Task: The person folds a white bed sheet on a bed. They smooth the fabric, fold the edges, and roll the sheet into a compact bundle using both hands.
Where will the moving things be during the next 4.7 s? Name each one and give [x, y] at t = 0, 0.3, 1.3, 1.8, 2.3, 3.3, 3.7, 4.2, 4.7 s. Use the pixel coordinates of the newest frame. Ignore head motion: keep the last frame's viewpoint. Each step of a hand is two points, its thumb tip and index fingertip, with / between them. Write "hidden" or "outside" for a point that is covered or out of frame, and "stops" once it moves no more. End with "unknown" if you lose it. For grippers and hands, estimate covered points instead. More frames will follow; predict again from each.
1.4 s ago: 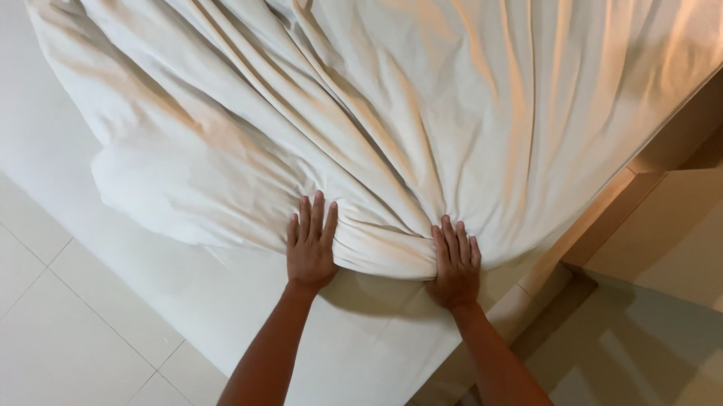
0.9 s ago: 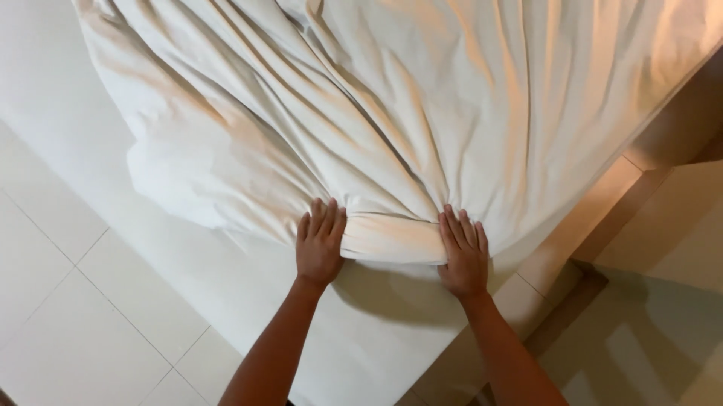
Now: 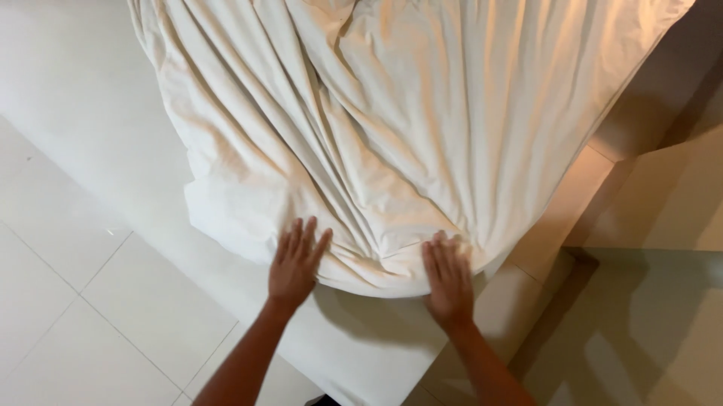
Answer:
white bed sheet: [378, 135] [363, 137] [375, 154] [374, 162] [371, 161] [353, 166] [359, 163] [354, 146] [348, 146]
left hand: [298, 260]/[327, 229] [283, 244]/[300, 211] [328, 261]/[330, 216] [333, 258]/[333, 214] [344, 267]/[337, 219] [277, 276]/[295, 252] [317, 332]/[339, 305] [339, 344]/[358, 316] [296, 296]/[316, 278]
right hand: [441, 282]/[430, 241] [385, 272]/[364, 238] [378, 271]/[370, 236] [384, 270]/[374, 237] [385, 275]/[376, 241] [347, 297]/[339, 267] [398, 339]/[383, 305] [370, 347]/[373, 309] [370, 353]/[374, 316]

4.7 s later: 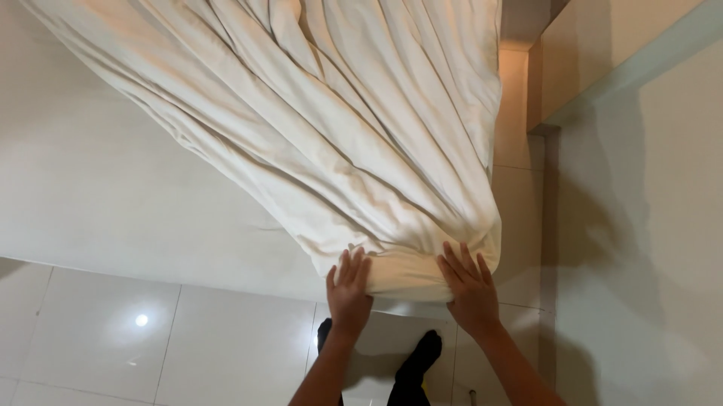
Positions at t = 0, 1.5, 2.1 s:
white bed sheet: [333, 124] [299, 105] [302, 90]
left hand: [357, 287]/[367, 258] [318, 250]/[339, 229] [333, 263]/[342, 246]
right hand: [453, 293]/[439, 256] [429, 335]/[427, 292] [334, 276]/[356, 233]

